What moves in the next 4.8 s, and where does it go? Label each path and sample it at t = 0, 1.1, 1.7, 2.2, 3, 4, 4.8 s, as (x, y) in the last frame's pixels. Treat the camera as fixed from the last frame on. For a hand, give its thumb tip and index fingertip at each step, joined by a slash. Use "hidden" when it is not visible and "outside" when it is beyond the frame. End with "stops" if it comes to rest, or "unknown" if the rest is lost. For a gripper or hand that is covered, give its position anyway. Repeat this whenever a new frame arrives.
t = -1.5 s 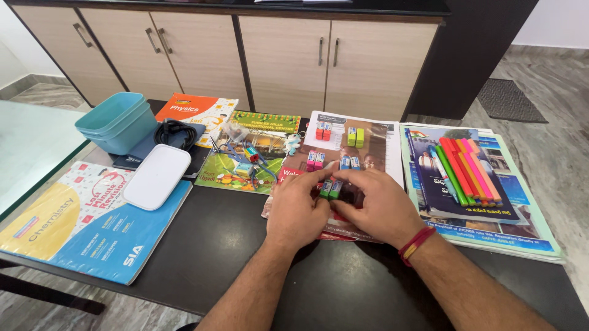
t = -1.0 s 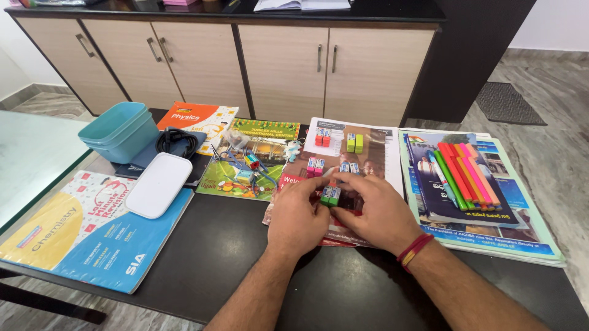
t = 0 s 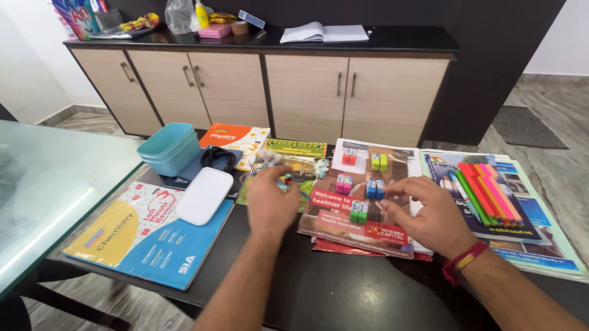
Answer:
rainbow eraser in teal sleeve: (286, 179) (286, 175) (395, 201) (390, 217) (389, 218) hidden (388, 214)
left hand: (295, 185)/(289, 172) (273, 191)/(268, 171) (277, 189)/(283, 178) (321, 213)/(335, 194) (324, 211)/(324, 192) (242, 201)/(242, 189) (146, 171)/(158, 150)
right hand: (383, 208)/(385, 195) (285, 182)/(279, 173) (388, 210)/(395, 200) (389, 230)/(394, 218) (394, 219)/(399, 207) (364, 208)/(362, 196) (241, 212)/(243, 197)

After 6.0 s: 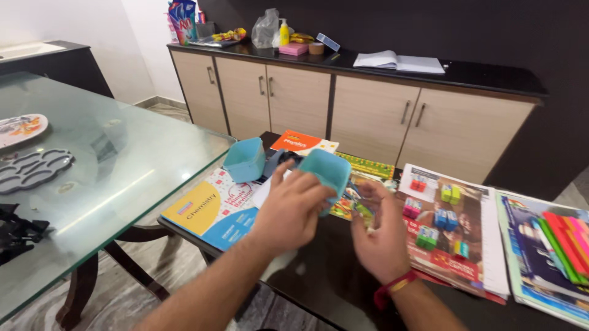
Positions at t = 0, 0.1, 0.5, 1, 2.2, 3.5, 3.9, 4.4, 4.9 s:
light blue plastic container: (324, 175) (336, 194) (348, 230) (343, 227) (349, 252) (349, 243) (347, 248) stops
green sharpener: (422, 234) (422, 234) (422, 234) (422, 234) (338, 237) stops
green sharpener: (432, 237) (432, 237) (432, 237) (432, 237) (432, 237) (437, 233) (357, 231) (342, 238) (347, 238)
left hand: (318, 207)/(331, 196) (338, 236)/(349, 225) (349, 229)/(346, 218) (321, 209)/(320, 191) (328, 221)/(338, 204) stops
right hand: (353, 212)/(364, 185) (388, 213)/(388, 192) (436, 250)/(435, 226) (431, 250)/(429, 217) (341, 247)/(346, 233) (428, 242)/(428, 222) (355, 242)/(357, 228) (349, 244)/(348, 239) (354, 231)/(359, 226)

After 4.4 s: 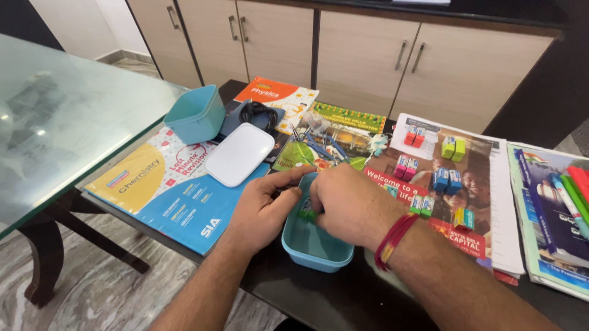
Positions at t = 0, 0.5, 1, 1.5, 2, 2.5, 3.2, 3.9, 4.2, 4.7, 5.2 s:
green sharpener: (416, 204) (415, 205) (414, 205) (413, 204) (326, 185) (308, 206) stops
green sharpener: (427, 207) (427, 207) (427, 207) (427, 207) (427, 207) (427, 207) (427, 207) (422, 208) (394, 179) (319, 209) (317, 213)
right hand: (322, 221)/(321, 215) (325, 208)/(333, 200) (416, 227)/(412, 199) (414, 223)/(416, 200) (329, 203)/(329, 182) (315, 222)/(314, 211) (355, 197)/(363, 182) (423, 223)/(422, 200) (385, 191)/(386, 175) (319, 224)/(316, 202) (327, 229)/(330, 213)

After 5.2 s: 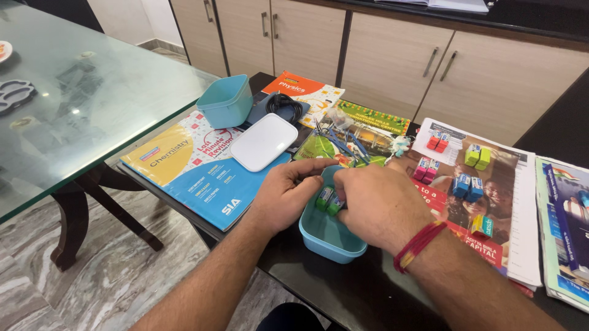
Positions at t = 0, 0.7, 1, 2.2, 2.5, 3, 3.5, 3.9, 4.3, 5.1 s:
light blue plastic container: (331, 223) (333, 224) (331, 223) (340, 212) (340, 212) (337, 216) (336, 218) (336, 216) (339, 213) (343, 211)
rainbow eraser in teal sleeve: (482, 225) (482, 225) (482, 225) (482, 225) (482, 225) (482, 225) (482, 225) (482, 225) (480, 218) (476, 205)
rainbow eraser in teal sleeve: hidden hidden hidden (408, 192) (406, 190) (353, 200) (350, 204) stops
right hand: (345, 218)/(349, 203) (342, 218)/(343, 199) (338, 219)/(342, 204) (404, 204)/(407, 185) (401, 199)/(405, 184) (355, 210)/(356, 188) (361, 213)/(362, 205) (357, 210)/(358, 207) (374, 173)/(373, 171) (467, 219)/(466, 206)

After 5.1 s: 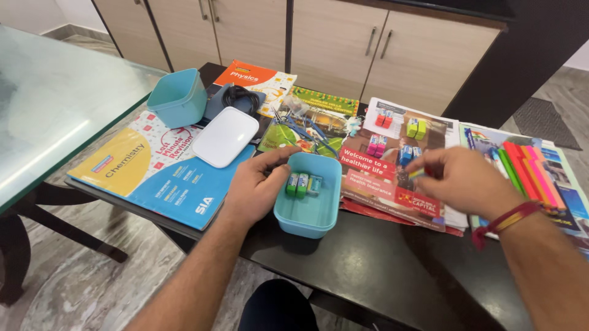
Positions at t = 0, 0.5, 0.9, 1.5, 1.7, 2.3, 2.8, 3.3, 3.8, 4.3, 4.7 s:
light blue plastic container: (308, 194) (307, 199) (307, 202) (308, 203) (307, 203) (306, 198) (305, 197) (305, 198) (305, 200) (302, 209) (301, 209)
rainbow eraser in teal sleeve: (417, 172) (323, 187) stops
pair of pink sharpeners: (377, 143) (377, 143) (377, 143) (377, 143) (377, 143) (377, 143) (377, 143) (376, 145) (321, 160) (294, 179) (296, 181)
right hand: (411, 185)/(409, 174) (322, 185)/(317, 178) (323, 181)/(322, 182) (331, 191)/(325, 187) (329, 188)/(324, 187) (362, 157)/(365, 152) (371, 151)/(364, 132) (374, 149)/(367, 138) (315, 174)/(305, 136) (289, 191)/(294, 155) (300, 193)/(300, 170)

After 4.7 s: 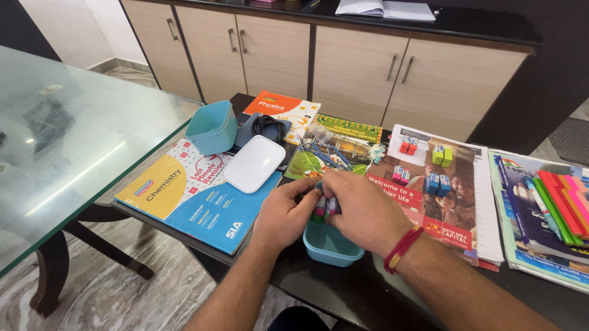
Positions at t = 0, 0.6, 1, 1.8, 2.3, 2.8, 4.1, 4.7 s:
light blue plastic container: (331, 234) (331, 230) (332, 229) (331, 220) (330, 220) (329, 219) (332, 228) (332, 222)
pair of pink sharpeners: (401, 175) (401, 175) (401, 175) (400, 184) (399, 189) (365, 191) (342, 208) (342, 209)
right hand: (331, 218)/(331, 196) (334, 224)/(338, 203) (334, 219)/(338, 198) (396, 192)/(387, 171) (391, 198)/(388, 169) (363, 209)/(373, 151) (337, 215)/(334, 166) (434, 186)/(438, 177)

